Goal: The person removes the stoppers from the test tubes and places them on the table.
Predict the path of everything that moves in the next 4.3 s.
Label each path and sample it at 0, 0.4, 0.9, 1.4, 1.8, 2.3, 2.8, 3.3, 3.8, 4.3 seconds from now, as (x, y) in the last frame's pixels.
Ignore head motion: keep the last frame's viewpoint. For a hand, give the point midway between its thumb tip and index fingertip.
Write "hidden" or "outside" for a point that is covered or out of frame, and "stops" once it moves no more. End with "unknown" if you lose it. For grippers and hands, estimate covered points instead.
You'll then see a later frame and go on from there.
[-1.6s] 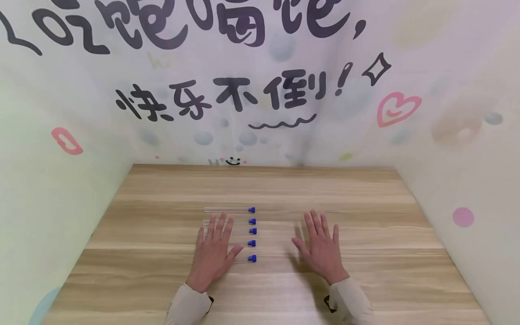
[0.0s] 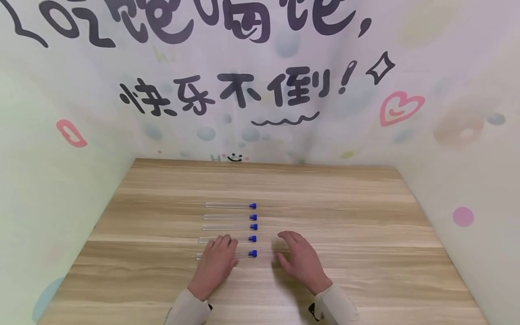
clear test tube: (225, 255) (225, 255) (226, 256) (231, 255) (237, 254) (242, 254) (245, 252) stops
blue stopper: (253, 254) (253, 254) (253, 255) (261, 253) (268, 253) (274, 252) (278, 252) stops
left hand: (236, 253) (235, 253) (235, 253) (238, 253) (244, 251) (251, 250) stops
right hand: (277, 245) (277, 246) (275, 248) (273, 248) (270, 251) (272, 254) (276, 254) (278, 254) stops

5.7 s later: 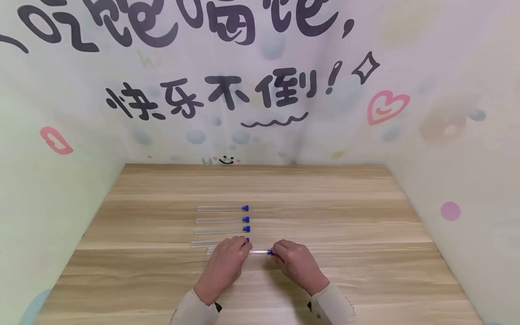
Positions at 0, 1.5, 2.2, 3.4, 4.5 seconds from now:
clear test tube: (238, 252) (223, 249) (218, 259) (218, 263) (218, 264)
blue stopper: (271, 252) (291, 245) (306, 250) (307, 258) hidden
left hand: (244, 250) (235, 249) (224, 256) (223, 263) (223, 246)
right hand: (271, 254) (290, 247) (305, 253) (306, 261) (300, 242)

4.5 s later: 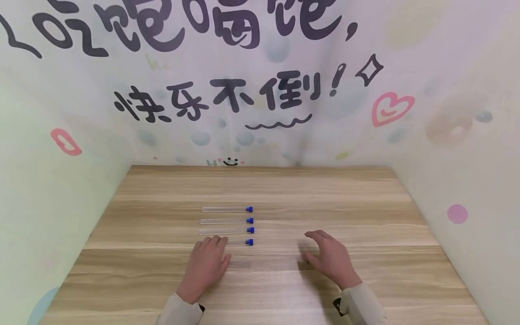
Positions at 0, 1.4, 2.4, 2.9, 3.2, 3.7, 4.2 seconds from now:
left hand: (227, 247) (222, 238) (220, 240) (218, 243) (217, 244) (216, 244) (221, 243)
right hand: (304, 244) (282, 236) (270, 240) (269, 241) (268, 242) (267, 241) (264, 242)

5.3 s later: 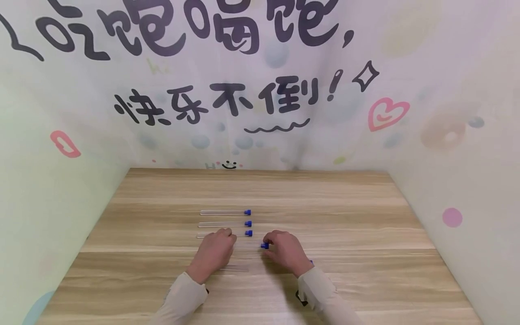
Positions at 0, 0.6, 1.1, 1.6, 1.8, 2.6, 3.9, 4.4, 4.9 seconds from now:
clear test tube: (236, 246) (240, 245) (241, 245) (241, 243) (241, 242) (240, 241) (227, 237) (220, 245) (219, 249)
blue stopper: (265, 246) (269, 244) (271, 243) (272, 243) (271, 241) (273, 237) (292, 232) (302, 239) (306, 246)
left hand: (231, 244) (233, 245) (233, 243) (233, 242) (232, 242) (234, 243) (224, 240) (217, 244) (213, 248)
right hand: (263, 247) (267, 247) (269, 244) (271, 243) (270, 242) (272, 239) (289, 233) (300, 242) (304, 247)

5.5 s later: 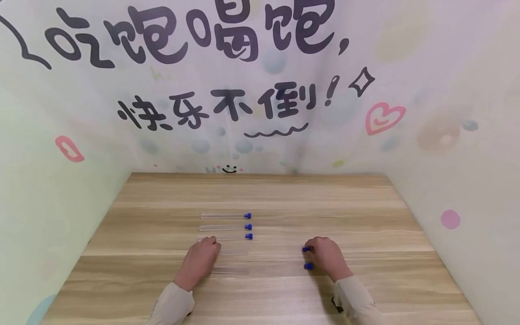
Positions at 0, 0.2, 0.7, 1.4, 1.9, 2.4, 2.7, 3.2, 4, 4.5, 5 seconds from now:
left hand: (214, 251) (213, 251) (213, 252) (215, 249) (220, 240) (225, 236) (226, 236) (225, 237) (220, 239) (221, 237) (227, 237)
right hand: (304, 251) (304, 251) (304, 252) (303, 249) (296, 240) (280, 231) (271, 233) (257, 237) stops

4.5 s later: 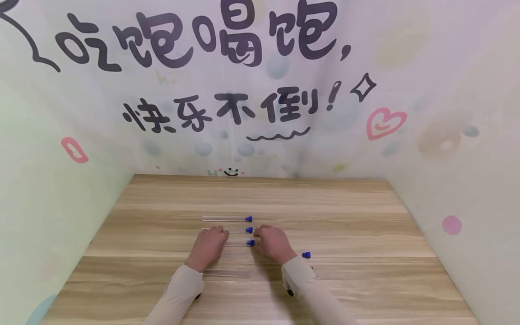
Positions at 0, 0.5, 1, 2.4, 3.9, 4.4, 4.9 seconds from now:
clear test tube: (224, 243) (229, 243) (234, 241) (237, 236) (223, 233) (221, 237) (221, 241)
blue stopper: (251, 243) (257, 242) (263, 240) (267, 235) (299, 228) (302, 232) (304, 238)
left hand: (223, 239) (229, 239) (233, 238) (234, 237) (222, 236) (219, 238) (218, 239)
right hand: (254, 242) (256, 241) (260, 242) (265, 237) (296, 230) (300, 232) (302, 239)

